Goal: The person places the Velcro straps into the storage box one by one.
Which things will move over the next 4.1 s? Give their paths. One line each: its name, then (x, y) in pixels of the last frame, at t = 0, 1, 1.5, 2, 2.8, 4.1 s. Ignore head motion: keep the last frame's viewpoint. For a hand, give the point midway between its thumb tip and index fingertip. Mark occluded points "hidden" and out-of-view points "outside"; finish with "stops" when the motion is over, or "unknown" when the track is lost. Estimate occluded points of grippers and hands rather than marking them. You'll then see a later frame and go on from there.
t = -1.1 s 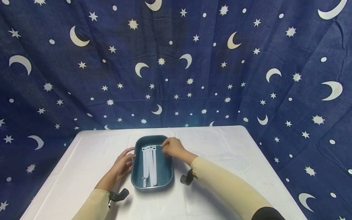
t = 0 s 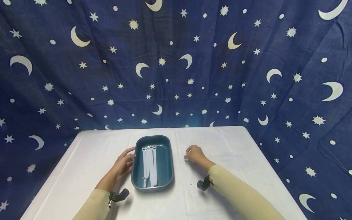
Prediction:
white Velcro strap: (188, 167) (188, 167) (188, 167) (188, 167) (187, 163) (165, 155)
right hand: (187, 156) (187, 158) (187, 157) (186, 159) (187, 157) (165, 151)

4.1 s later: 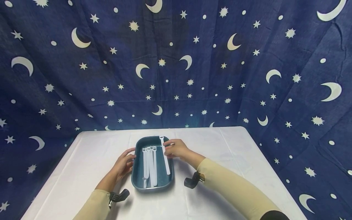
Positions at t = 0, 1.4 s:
white Velcro strap: (165, 156) (156, 167)
right hand: (165, 151) (157, 164)

